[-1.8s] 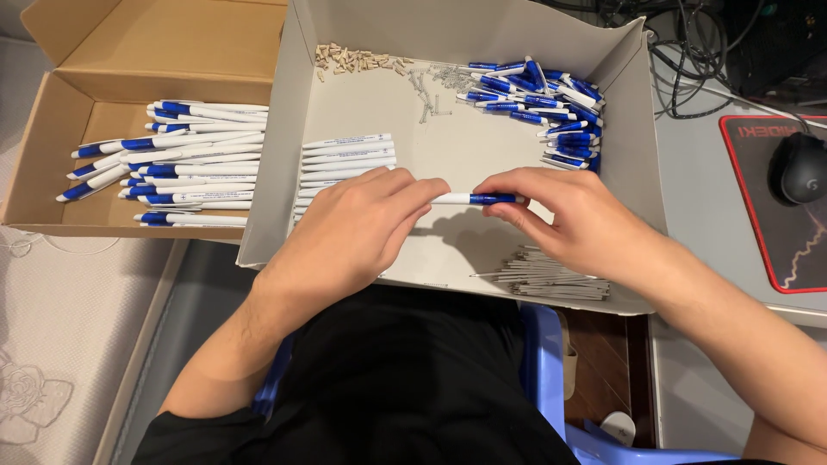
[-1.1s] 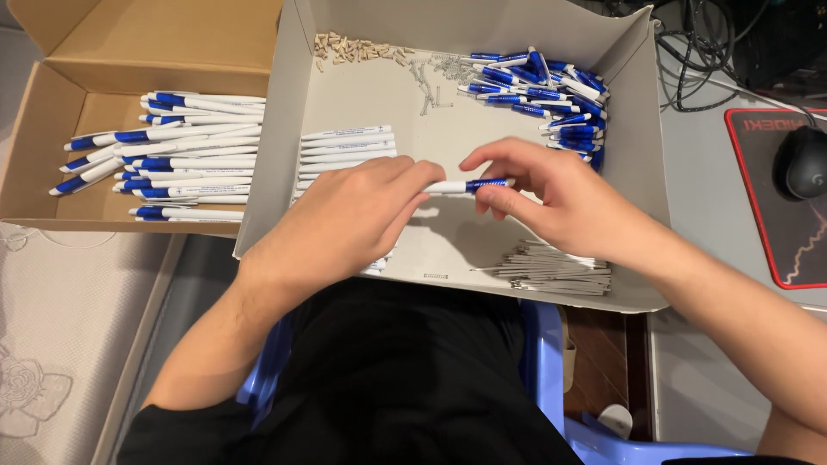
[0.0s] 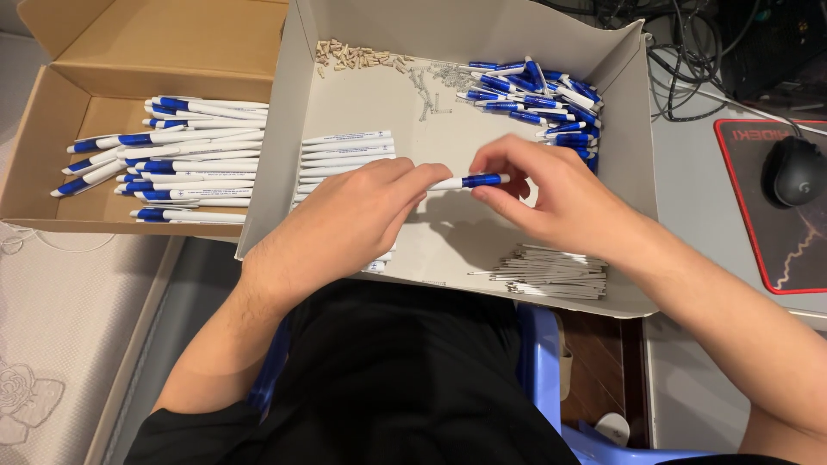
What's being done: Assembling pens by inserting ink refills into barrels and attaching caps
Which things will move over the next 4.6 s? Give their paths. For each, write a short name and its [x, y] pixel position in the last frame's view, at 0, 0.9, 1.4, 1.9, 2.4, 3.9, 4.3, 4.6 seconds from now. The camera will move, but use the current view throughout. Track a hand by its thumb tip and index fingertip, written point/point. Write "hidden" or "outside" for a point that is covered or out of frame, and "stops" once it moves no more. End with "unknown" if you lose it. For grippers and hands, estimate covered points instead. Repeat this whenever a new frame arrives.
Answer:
assembled white and blue pen: [442, 185] [438, 191] [437, 193] [440, 196] [434, 191] [439, 200] stops
left hand: [408, 201]/[443, 179] [427, 202]/[432, 186] [424, 204]/[432, 195] [417, 211]/[447, 193] [427, 205]/[439, 184] [426, 209]/[450, 191] [429, 211]/[442, 188] [430, 212]/[420, 208]
right hand: [478, 192]/[476, 181] [475, 200]/[470, 191] [468, 210]/[462, 189] [480, 191]/[476, 216] [475, 195]/[472, 196] [481, 188]/[511, 227] [473, 202]/[472, 200] [473, 204]/[468, 205]

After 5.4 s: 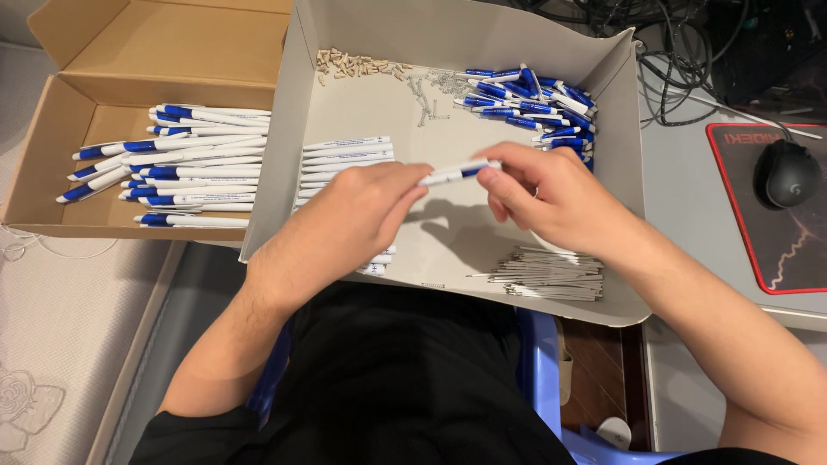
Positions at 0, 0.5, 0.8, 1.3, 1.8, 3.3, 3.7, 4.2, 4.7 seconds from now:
assembled white and blue pen: [434, 178] [427, 173] [421, 154] [169, 46] [155, 126] [247, 141] stops
thin white ink refill: hidden hidden hidden hidden hidden [516, 243] [515, 242] [532, 225] [510, 204]
left hand: [422, 195]/[433, 186] [413, 195]/[434, 162] [412, 173]/[423, 141] [153, 73]/[134, 42] [145, 125]/[170, 124] [428, 282]/[430, 279] [429, 261]/[431, 258] [441, 265]/[435, 272] [459, 258]/[447, 269]
right hand: [485, 174]/[467, 178] [484, 186]/[472, 173] [496, 230]/[494, 241] [546, 235]/[541, 251] [567, 243]/[555, 258] [515, 248]/[519, 250] [514, 247]/[516, 248] [516, 226]/[528, 226] [506, 206]/[512, 207]

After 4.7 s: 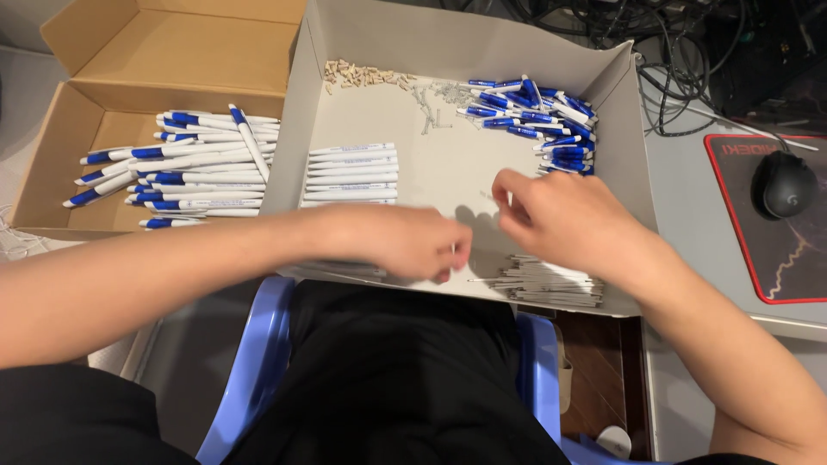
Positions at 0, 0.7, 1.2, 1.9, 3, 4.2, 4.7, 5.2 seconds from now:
thin white ink refill: [509, 208] [517, 207] [506, 195] [498, 205] [507, 200] [519, 197] stops
small metal spring: hidden hidden [447, 196] [454, 208] [471, 206] [488, 203] [488, 194] [486, 196]
white pen barrel: [351, 149] [351, 149] hidden hidden [361, 146] [389, 122] [414, 190] [419, 202]
left hand: [459, 261]/[447, 273] [475, 236]/[472, 249] [428, 198]/[424, 202] [429, 211]/[424, 212] [345, 135]/[350, 133] [380, 128]/[375, 120] [403, 195]/[406, 194] [408, 206]/[411, 207]
right hand: [505, 211]/[512, 212] [509, 205]/[503, 205] [498, 199]/[486, 200] [484, 209]/[481, 213] [493, 211]/[487, 206] [517, 210]/[514, 202] [515, 196]/[507, 195] [510, 197]/[503, 198]

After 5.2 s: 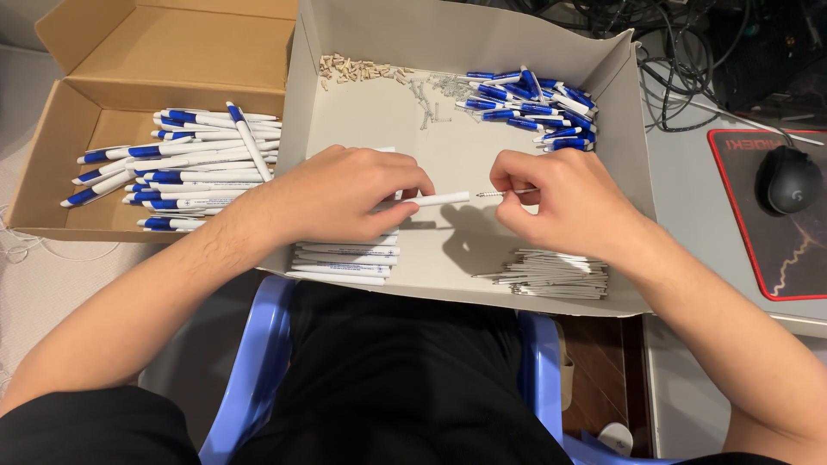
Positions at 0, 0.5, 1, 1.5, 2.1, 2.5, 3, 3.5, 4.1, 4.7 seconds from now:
thin white ink refill: [523, 191] [513, 197] [489, 189] [486, 186] [452, 140] [440, 120] [435, 118] [451, 148] [469, 181] [547, 164]
white pen barrel: [421, 201] [426, 205] [424, 202] [425, 199] [425, 175] [427, 165] [427, 168] [431, 181] [424, 192] [423, 159]
blue pen cap with white clip: hidden hidden hidden hidden hidden [547, 184] [543, 146] [529, 149] [540, 174] [624, 155]
left hand: [410, 205]/[413, 207] [415, 210]/[415, 211] [415, 206]/[412, 207] [415, 207]/[425, 201] [414, 191]/[420, 178] [424, 191]/[446, 72] [422, 193]/[443, 67] [418, 201]/[467, 132] [421, 201]/[429, 194] [411, 163]/[430, 164]
right hand: [514, 196]/[507, 197] [506, 201]/[504, 208] [484, 193]/[470, 184] [489, 187]/[465, 174] [550, 176]/[555, 173] [562, 190]/[570, 196] [544, 161]/[542, 155] [490, 163]/[483, 151] [494, 171]/[495, 177] [583, 146]/[577, 157]

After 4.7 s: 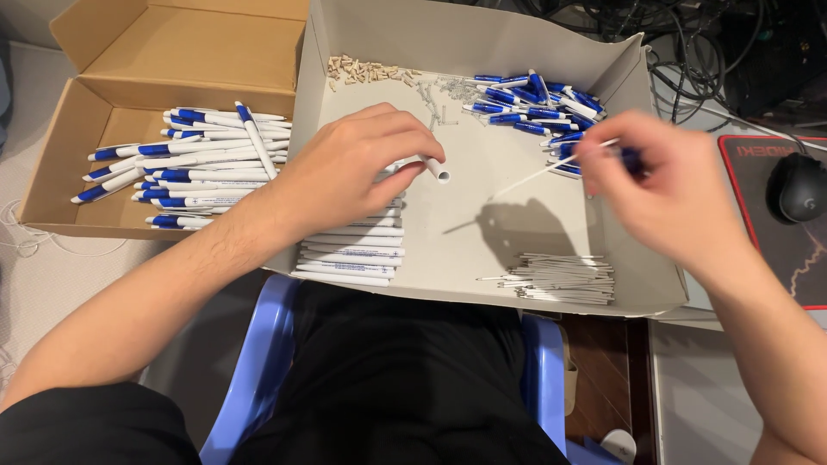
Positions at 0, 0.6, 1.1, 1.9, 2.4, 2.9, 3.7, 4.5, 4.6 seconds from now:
thin white ink refill: [553, 168] [523, 196] [530, 186] [527, 186] [527, 173] [550, 156] [500, 163] [497, 155] [496, 156]
white pen barrel: [428, 161] [430, 170] [423, 149] [445, 173] [446, 170] [437, 161] [448, 173] stops
blue pen cap with white clip: [631, 160] [561, 185] [564, 181] [564, 180] [579, 170] [650, 160] [560, 178] [556, 158] [555, 158]
left hand: [416, 164]/[435, 166] [422, 171]/[438, 169] [389, 131]/[419, 151] [438, 168]/[460, 173] [440, 170]/[457, 173] [428, 169]/[446, 165] [441, 185]/[459, 174] stops
right hand: [589, 150]/[583, 161] [539, 190]/[536, 192] [546, 184]/[541, 190] [543, 183]/[539, 188] [556, 171]/[544, 172] [617, 141]/[612, 152] [524, 163]/[510, 157] [515, 147]/[519, 151] [514, 147]/[519, 153]

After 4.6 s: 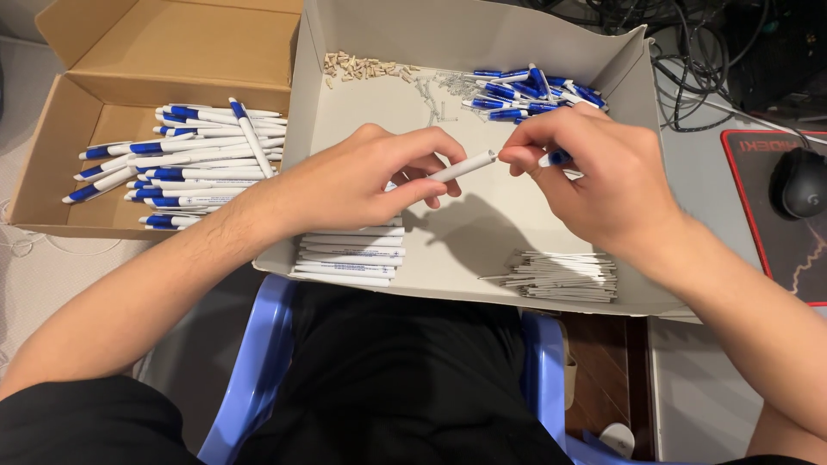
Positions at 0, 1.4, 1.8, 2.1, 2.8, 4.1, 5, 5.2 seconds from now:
thin white ink refill: [498, 155] [500, 153] [504, 158] [496, 162] [499, 156] [491, 167] [484, 224] [483, 237]
white pen barrel: [450, 173] [453, 173] [456, 175] [451, 177] [451, 177] [448, 180] [448, 186] [455, 198]
blue pen cap with white clip: [558, 158] [567, 154] [564, 158] [552, 161] [577, 156] [561, 163] [582, 218] [573, 263]
left hand: [444, 188]/[461, 175] [447, 185]/[466, 175] [448, 186]/[476, 180] [446, 188]/[473, 184] [447, 189]/[467, 185] [447, 190]/[467, 187] [449, 196]/[470, 191] [450, 206]/[480, 200]
right hand: [516, 146]/[521, 152] [524, 140]/[521, 146] [547, 139]/[519, 149] [526, 144]/[516, 152] [523, 134]/[526, 147] [507, 158]/[509, 166] [510, 229]/[509, 200] [543, 242]/[500, 235]

